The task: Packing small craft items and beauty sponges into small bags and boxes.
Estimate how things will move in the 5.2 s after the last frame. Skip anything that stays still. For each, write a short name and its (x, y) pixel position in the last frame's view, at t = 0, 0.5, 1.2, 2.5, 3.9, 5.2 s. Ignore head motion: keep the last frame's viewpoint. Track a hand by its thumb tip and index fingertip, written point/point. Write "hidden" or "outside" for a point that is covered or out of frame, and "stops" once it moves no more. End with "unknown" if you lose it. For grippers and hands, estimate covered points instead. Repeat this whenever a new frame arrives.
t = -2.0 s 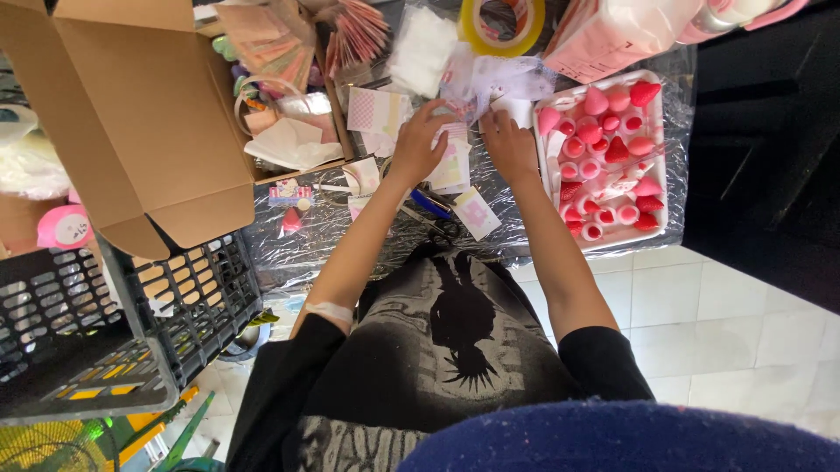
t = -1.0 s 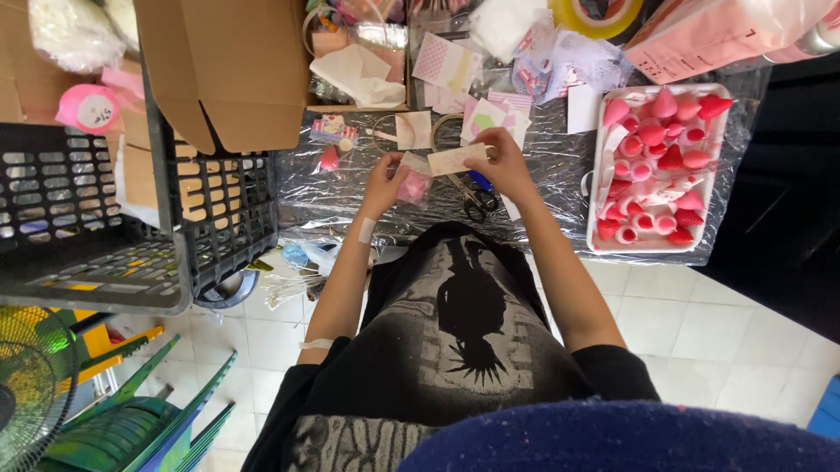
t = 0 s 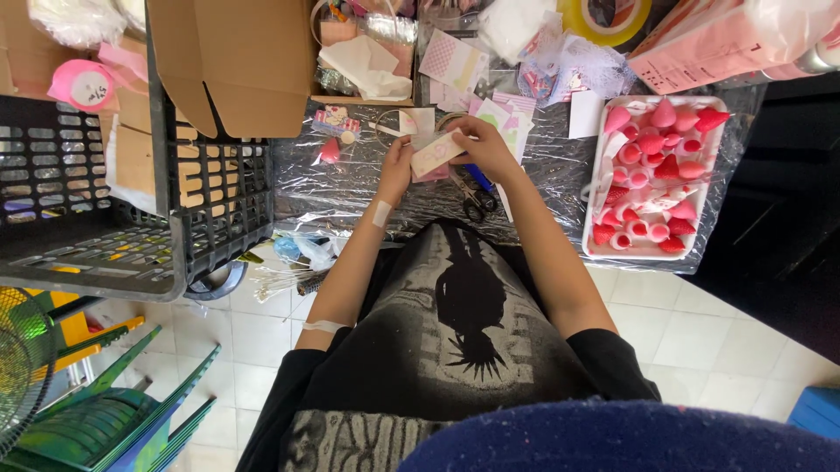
long pale sticker strip: (437, 153) (410, 158) (412, 156) (420, 170) (488, 154) hidden
striped Hello Kitty card: hidden hidden hidden hidden (559, 134) (542, 151)
left hand: (410, 146)/(414, 139) (407, 151)/(407, 145) (413, 141)/(403, 135) (415, 151)/(415, 145) (491, 128)/(494, 118) (458, 116)/(451, 109)
right hand: (452, 140)/(448, 130) (426, 172)/(435, 167) (444, 144)/(444, 133) (426, 147)/(430, 140) (554, 149)/(554, 139) (538, 149)/(550, 130)

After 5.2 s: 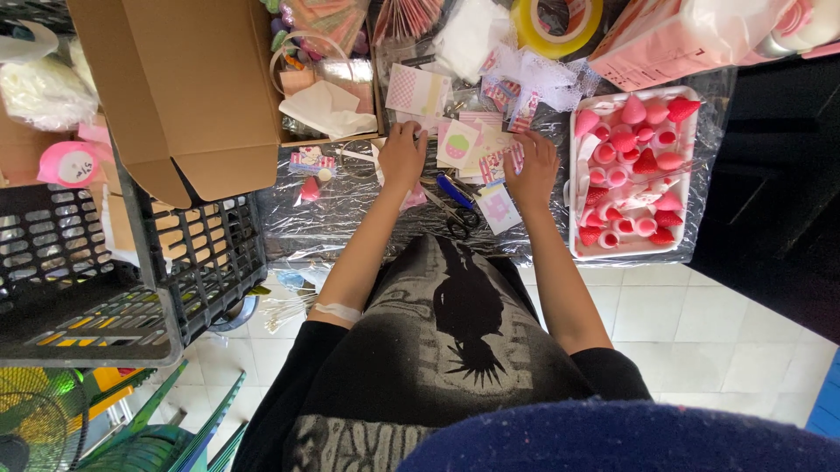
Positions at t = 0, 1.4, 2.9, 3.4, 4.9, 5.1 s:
square cream sticker sheet: (379, 157) (379, 157) hidden hidden (406, 176) (372, 163)
left hand: (424, 133)/(417, 128) (433, 159)/(432, 145) (390, 164)/(396, 142) (384, 169)/(376, 167) (390, 172)/(396, 160) (355, 164)/(352, 149)
right hand: (507, 155)/(516, 136) (511, 187)/(523, 185) (546, 198)/(558, 184) (551, 201)/(566, 185) (450, 170)/(462, 172) (440, 161)/(447, 161)

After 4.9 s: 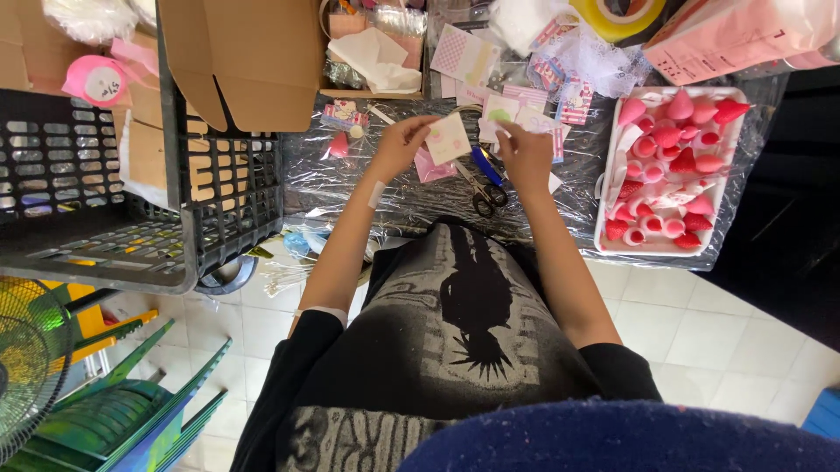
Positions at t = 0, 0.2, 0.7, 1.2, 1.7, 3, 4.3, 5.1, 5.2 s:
square cream sticker sheet: (446, 138) (415, 118) (425, 138) (434, 142) (433, 134) (413, 131) (418, 133) (427, 159) (425, 159)
left hand: (430, 131)/(438, 120) (397, 117)/(395, 101) (411, 142)/(402, 120) (413, 147)/(412, 137) (414, 151)/(415, 141) (409, 151)/(405, 148) (403, 153)/(406, 148) (407, 162)/(411, 158) (406, 162)/(410, 158)
right hand: (492, 137)/(504, 140) (487, 123)/(494, 124) (436, 141)/(439, 123) (431, 153)/(428, 138) (445, 138)/(447, 127) (451, 150)/(449, 139) (445, 148)/(446, 134) (453, 157)/(458, 146) (453, 157)/(457, 148)

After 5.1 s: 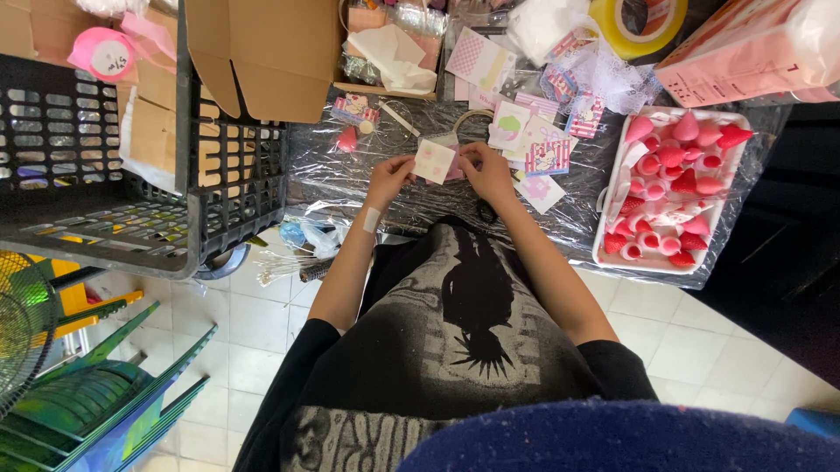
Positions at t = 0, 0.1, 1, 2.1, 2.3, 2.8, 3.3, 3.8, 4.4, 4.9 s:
left hand: (412, 162)/(416, 158) (411, 163)/(415, 159) (410, 161)/(412, 157) (431, 160)/(436, 155) (434, 162)/(434, 157) (433, 164)/(431, 156) (434, 162)/(430, 152) (431, 164)/(430, 151) (433, 166)/(434, 156) (435, 168)/(436, 158)
right hand: (460, 162)/(465, 151) (460, 162)/(464, 153) (458, 164)/(460, 155) (444, 164)/(446, 154) (444, 166)/(446, 158) (445, 164)/(443, 156) (445, 165)/(446, 157) stops

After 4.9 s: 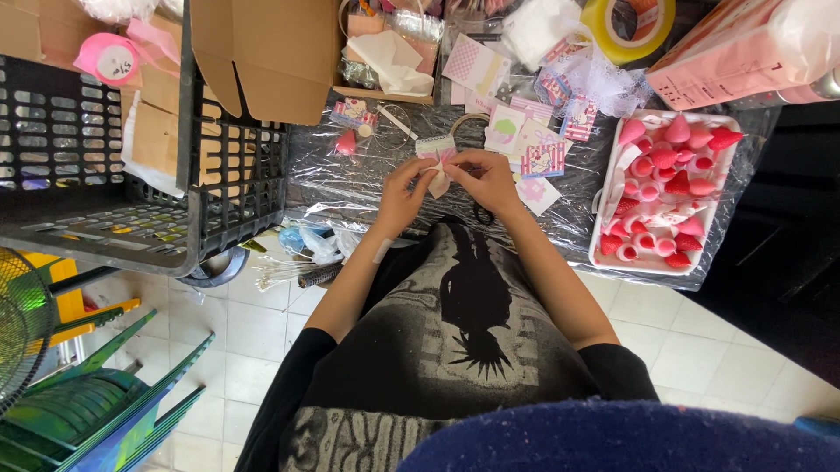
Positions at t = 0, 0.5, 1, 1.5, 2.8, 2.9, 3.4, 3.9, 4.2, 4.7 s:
small clear bag with pink sponge: (437, 153) (437, 153) (437, 153) (434, 159) (451, 164) (451, 164) (450, 164) (448, 164) (442, 162) (441, 161)
square cream sticker sheet: (438, 181) (442, 178) (394, 170) (379, 173) stops
left hand: (434, 173)/(435, 162) (433, 171)/(430, 161) (382, 170)/(384, 167) (426, 171)/(422, 171) (424, 158)/(422, 157) stops
right hand: (449, 169)/(449, 166) (451, 163)/(452, 159) (469, 151)/(472, 149) (443, 177)/(445, 173) (466, 158)/(466, 157) (466, 157)/(465, 156) (462, 156)/(460, 155) (463, 155)/(460, 151) (451, 164)/(449, 153) (451, 170)/(440, 158)

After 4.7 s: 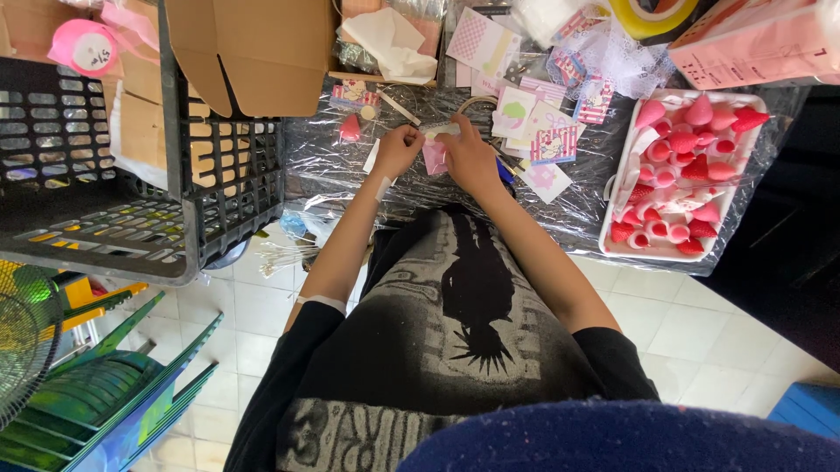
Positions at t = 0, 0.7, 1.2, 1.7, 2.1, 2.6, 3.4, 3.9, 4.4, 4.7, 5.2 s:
small clear bag with pink sponge: (437, 148) (436, 148) (436, 148) (439, 151) (443, 146) (446, 120) (437, 98) (429, 110) (444, 103) (438, 102) (445, 100)
left hand: (424, 138)/(418, 138) (424, 136)/(419, 139) (424, 144)/(419, 139) (421, 152)/(413, 138) (432, 145)/(431, 136) (430, 111)/(435, 107) (445, 123)/(427, 95) (439, 133)/(423, 113) (432, 117)/(434, 114) (424, 108)/(430, 105) (430, 103)/(434, 112)
right hand: (449, 152)/(438, 139) (447, 153)/(435, 136) (447, 152)/(436, 136) (456, 140)/(457, 114) (456, 143)/(463, 117) (466, 123)/(466, 111) (460, 115)/(468, 90) (456, 118)/(449, 109) (467, 111)/(465, 107) stops

